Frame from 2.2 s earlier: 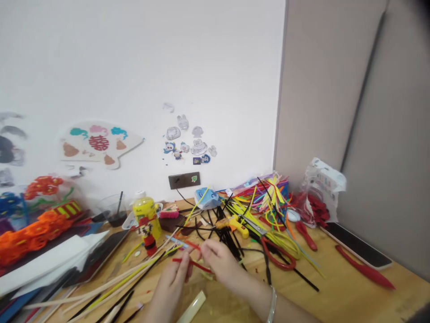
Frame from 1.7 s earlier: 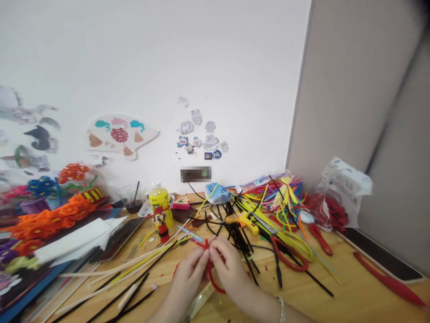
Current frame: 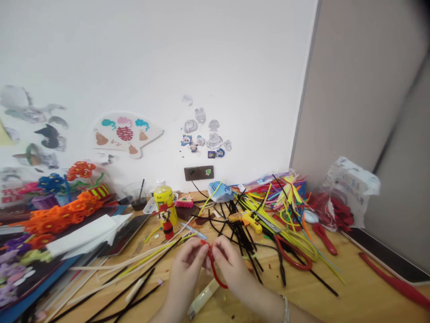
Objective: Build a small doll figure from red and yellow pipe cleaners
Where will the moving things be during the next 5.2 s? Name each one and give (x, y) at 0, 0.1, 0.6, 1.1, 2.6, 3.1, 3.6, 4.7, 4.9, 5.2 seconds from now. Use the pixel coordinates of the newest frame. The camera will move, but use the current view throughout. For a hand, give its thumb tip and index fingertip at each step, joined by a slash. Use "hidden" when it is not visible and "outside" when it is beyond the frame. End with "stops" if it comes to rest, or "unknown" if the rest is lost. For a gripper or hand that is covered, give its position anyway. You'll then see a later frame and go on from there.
red pipe cleaner: (214, 268) (215, 269) (216, 269) (209, 248) (218, 274) (219, 274) (218, 274) (214, 276) stops
right hand: (212, 247)/(211, 259) (212, 247)/(211, 259) (212, 250)/(209, 262) (213, 250)/(208, 259) (216, 261)/(213, 269) (211, 249)/(210, 257) (210, 247)/(210, 262) (211, 251)/(207, 265) stops

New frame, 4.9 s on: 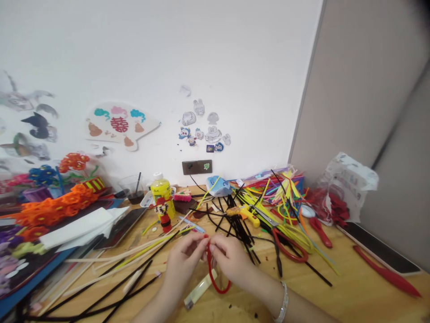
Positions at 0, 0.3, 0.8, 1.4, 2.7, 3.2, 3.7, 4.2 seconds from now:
red pipe cleaner: (212, 269) (211, 269) (207, 242) (196, 236) (194, 234) (193, 232) stops
left hand: (209, 241)/(209, 240) (210, 241)/(210, 242) (209, 240)/(208, 248) (190, 225)/(183, 242) (185, 224)/(179, 238) (184, 224)/(177, 236) stops
right hand: (210, 245)/(206, 259) (210, 246)/(206, 259) (209, 245)/(210, 259) (212, 242)/(212, 247) (215, 244)/(216, 250) (217, 239)/(217, 245) (217, 240)/(210, 233) (220, 233)/(215, 232)

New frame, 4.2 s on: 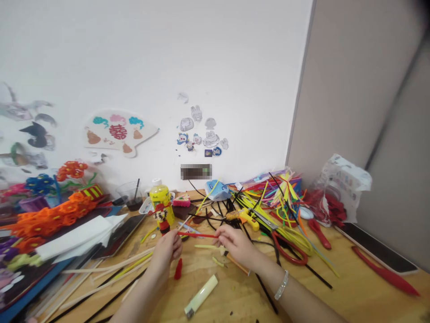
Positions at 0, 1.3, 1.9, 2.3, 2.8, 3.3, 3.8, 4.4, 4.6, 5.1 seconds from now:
red pipe cleaner: (191, 235) (208, 250) (209, 248) (212, 249) (209, 244) (207, 242) (208, 240) stops
left hand: (182, 228)/(174, 243) (212, 251)/(208, 270) (208, 247)/(206, 265) (210, 248)/(211, 261) (206, 241)/(202, 262) (203, 237)/(198, 258) (204, 238)/(200, 259) (200, 235)/(195, 254) (200, 236)/(195, 255) (203, 237)/(199, 256)
right hand: (220, 238)/(215, 237) (209, 256)/(214, 265) (212, 250)/(213, 257) (211, 252)/(209, 248) (215, 244)/(217, 253) (215, 243)/(218, 251) (216, 235)/(217, 247) (216, 242)/(213, 248) (217, 239)/(219, 251) (219, 232)/(223, 246)

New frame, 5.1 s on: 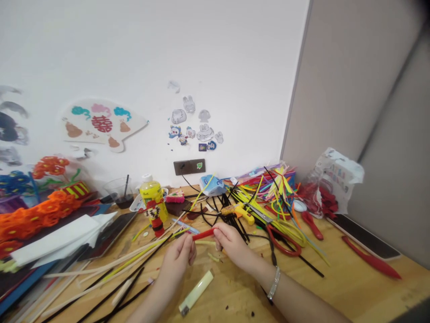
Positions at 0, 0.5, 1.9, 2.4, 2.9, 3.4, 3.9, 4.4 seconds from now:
red pipe cleaner: (201, 235) (203, 236) (210, 243) (207, 242) (206, 244) (208, 256) (210, 273) (206, 255)
left hand: (197, 234)/(193, 254) (199, 235)/(194, 255) (207, 244)/(204, 263) (204, 244)/(200, 262) (204, 241)/(201, 261) (213, 258)/(215, 277) (217, 272)/(218, 287) (208, 255)/(211, 266)
right hand: (214, 229)/(218, 242) (216, 228)/(220, 242) (221, 223)/(221, 245) (216, 236)/(211, 237) (218, 236)/(212, 246) (211, 260)/(217, 271) (212, 271)/(216, 279) (205, 249)/(209, 258)

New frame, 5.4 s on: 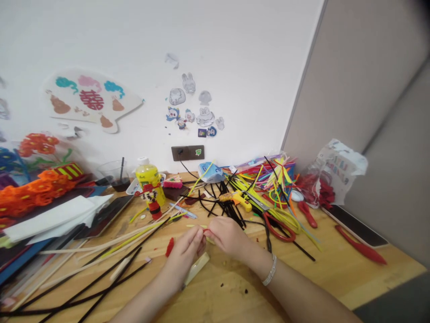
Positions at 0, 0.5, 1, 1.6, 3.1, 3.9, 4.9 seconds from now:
red pipe cleaner: (206, 233) (204, 234) (204, 233) (204, 236) (205, 235) (188, 218) (188, 221)
left hand: (208, 230)/(203, 246) (207, 229)/(198, 243) (204, 232)/(200, 245) (203, 236)/(206, 245) (207, 237)/(209, 244) (191, 224)/(193, 227) (189, 224)/(192, 221)
right hand: (205, 233)/(211, 239) (204, 238)/(211, 240) (207, 234)/(211, 244) (207, 236)/(211, 245) (205, 231)/(213, 243) (278, 192)/(273, 190) (311, 171)/(318, 162)

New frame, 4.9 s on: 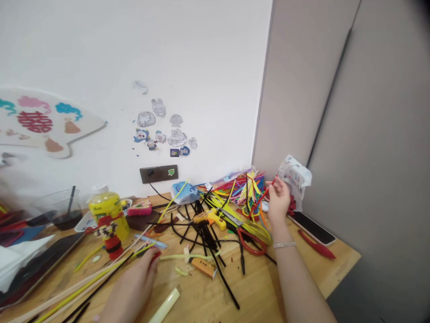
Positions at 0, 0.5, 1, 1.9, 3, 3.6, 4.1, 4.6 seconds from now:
red pipe cleaner: (157, 256) (156, 257) (157, 256) (159, 257) hidden (143, 253) (107, 278) (135, 258)
red pipe cleaner: (265, 192) (269, 184) (291, 237) stops
red pipe cleaner: hidden hidden hidden (257, 196) (203, 199) (168, 254) (171, 256) (177, 273)
left hand: (157, 258)/(161, 255) (159, 258)/(161, 257) (159, 258)/(162, 260) (160, 261)/(164, 258) (158, 258)/(164, 246) (147, 259)/(159, 249) (153, 264)/(167, 250) (172, 280)/(176, 268)
right hand: (272, 186)/(277, 177) (271, 186)/(268, 182) (258, 199)/(255, 202) (257, 197)/(255, 195) (216, 209)/(211, 205) (180, 255)/(173, 262) (178, 259)/(179, 268) (178, 256)/(169, 250)

